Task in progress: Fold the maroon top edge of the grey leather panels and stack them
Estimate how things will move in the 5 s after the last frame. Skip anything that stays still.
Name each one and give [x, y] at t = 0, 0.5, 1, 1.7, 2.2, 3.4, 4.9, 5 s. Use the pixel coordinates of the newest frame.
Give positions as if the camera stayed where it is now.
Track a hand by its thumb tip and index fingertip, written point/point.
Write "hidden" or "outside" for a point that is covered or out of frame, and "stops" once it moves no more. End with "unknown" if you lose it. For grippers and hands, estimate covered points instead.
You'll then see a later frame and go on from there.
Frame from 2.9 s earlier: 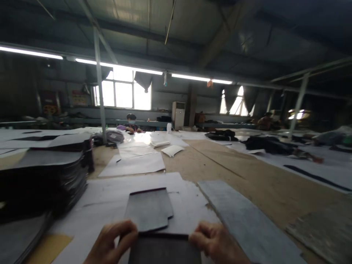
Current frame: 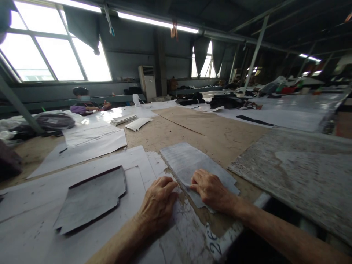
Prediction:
grey leather panel with maroon edge: [209, 183] [203, 179] [248, 165] outside outside outside outside outside
left hand: [175, 191]/[181, 189] [185, 195]/[188, 187] [173, 183]/[181, 187] [83, 254]/[99, 243] [90, 250]/[105, 232] [83, 249]/[105, 241] [75, 243]/[94, 227] [77, 242]/[94, 229]
right hand: [192, 185]/[194, 187] [200, 164]/[202, 171] [236, 141]/[230, 151] outside [130, 228]/[124, 223] [124, 235]/[120, 234] [114, 232]/[105, 241] [111, 232]/[102, 241]

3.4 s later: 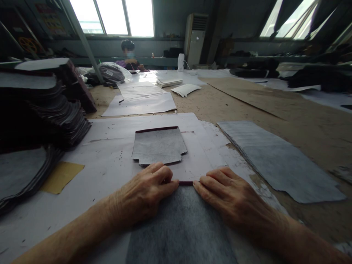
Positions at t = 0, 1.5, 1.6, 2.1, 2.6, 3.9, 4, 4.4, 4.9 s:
grey leather panel with maroon edge: [181, 229] [173, 226] [172, 226] [169, 225] [165, 219] [170, 213] [170, 213] [168, 214] [167, 212]
left hand: [163, 186]/[180, 188] [158, 179]/[174, 174] [158, 179]/[171, 174] [150, 186]/[166, 184] [146, 186]/[159, 184] [131, 197]/[144, 201] [129, 196]/[143, 199] [129, 198]/[139, 203] [127, 198]/[135, 204]
right hand: [207, 193]/[196, 189] [192, 186]/[179, 188] [190, 185]/[177, 187] [184, 188]/[174, 189] [174, 187]/[163, 192] [162, 185]/[146, 180] [162, 185]/[145, 181] [160, 185]/[142, 181] [163, 187]/[142, 185]

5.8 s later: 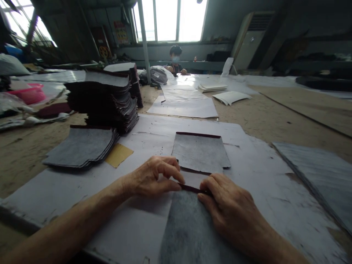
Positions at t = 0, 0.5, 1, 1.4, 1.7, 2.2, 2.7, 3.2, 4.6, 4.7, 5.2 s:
grey leather panel with maroon edge: [206, 235] [203, 235] [215, 235] [212, 234] [208, 229] [211, 228] [212, 224] [210, 219] [200, 154] [199, 153] [197, 154]
left hand: [180, 187]/[186, 185] [189, 192]/[189, 194] [186, 189]/[181, 186] [186, 174]/[183, 177] [182, 167]/[176, 172] [181, 168]/[176, 170] [180, 171]/[177, 170] [179, 169]/[176, 169] [179, 132]/[174, 135] [179, 132]/[174, 135] [178, 132]/[179, 130]
right hand: [206, 192]/[204, 194] [203, 191]/[200, 192] [208, 189]/[208, 195] [214, 188]/[215, 199] [248, 187]/[242, 200] [250, 197]/[249, 208] [249, 195]/[249, 207] [248, 195]/[246, 208] [219, 134]/[223, 137] [219, 132]/[223, 135] [218, 139]/[220, 136]

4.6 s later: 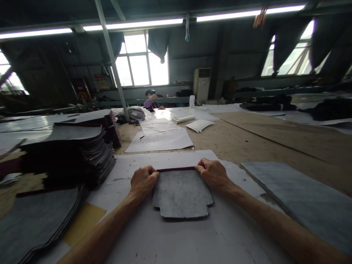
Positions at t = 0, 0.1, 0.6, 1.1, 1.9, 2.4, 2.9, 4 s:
grey leather panel with maroon edge: [316, 213] [316, 213] [316, 213] [316, 213] outside outside outside outside
left hand: [158, 170]/[154, 175] [158, 171]/[154, 175] [156, 171]/[158, 168] [153, 170]/[153, 159] [338, 258]/[342, 252] unknown
right hand: [195, 165]/[200, 167] [194, 164]/[199, 165] [195, 171]/[196, 167] [335, 236]/[318, 221] [332, 220]/[339, 234] unknown

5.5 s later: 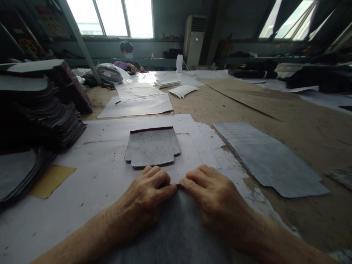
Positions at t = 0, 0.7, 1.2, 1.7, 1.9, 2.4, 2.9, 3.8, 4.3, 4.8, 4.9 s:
grey leather panel with maroon edge: [173, 231] [167, 233] [168, 227] [167, 225] [166, 222] [167, 218] [166, 218] [170, 196] [152, 196] [148, 203] [154, 205]
left hand: [167, 189]/[178, 195] [144, 193]/[160, 191] [132, 191]/[147, 192] [128, 197]/[145, 195] [118, 190]/[139, 190] [105, 204]/[122, 212] [105, 204]/[117, 213] [118, 201]/[127, 207] [145, 193]/[151, 192] [132, 185]/[126, 196] [131, 184]/[126, 197]
right hand: [196, 186]/[182, 187] [189, 195]/[168, 192] [166, 194]/[156, 195] [161, 194]/[150, 197] [152, 197]/[143, 200] [157, 193]/[135, 190] [156, 193]/[131, 192] [148, 191]/[147, 197] [156, 181]/[159, 187] [171, 180]/[175, 191] [180, 181]/[185, 193]

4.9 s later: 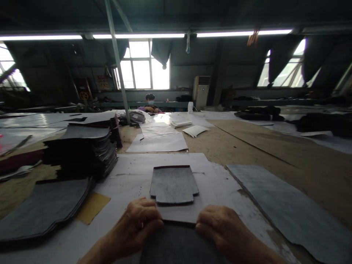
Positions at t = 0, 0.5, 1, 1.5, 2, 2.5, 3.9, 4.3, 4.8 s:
grey leather panel with maroon edge: [179, 246] [190, 236] [175, 188] [174, 185] [176, 186] [179, 186] stops
grey leather panel with maroon edge: [297, 214] [297, 214] [297, 214] [297, 214] [297, 214] [297, 214] hidden outside outside
left hand: [161, 219]/[155, 232] [162, 211]/[155, 223] [161, 166]/[161, 168] [159, 166]/[161, 167] unknown
right hand: [202, 224]/[207, 238] [215, 210]/[226, 220] [186, 165]/[191, 169] [185, 162]/[189, 164] [198, 164]/[201, 160] [278, 219]/[271, 207] unknown

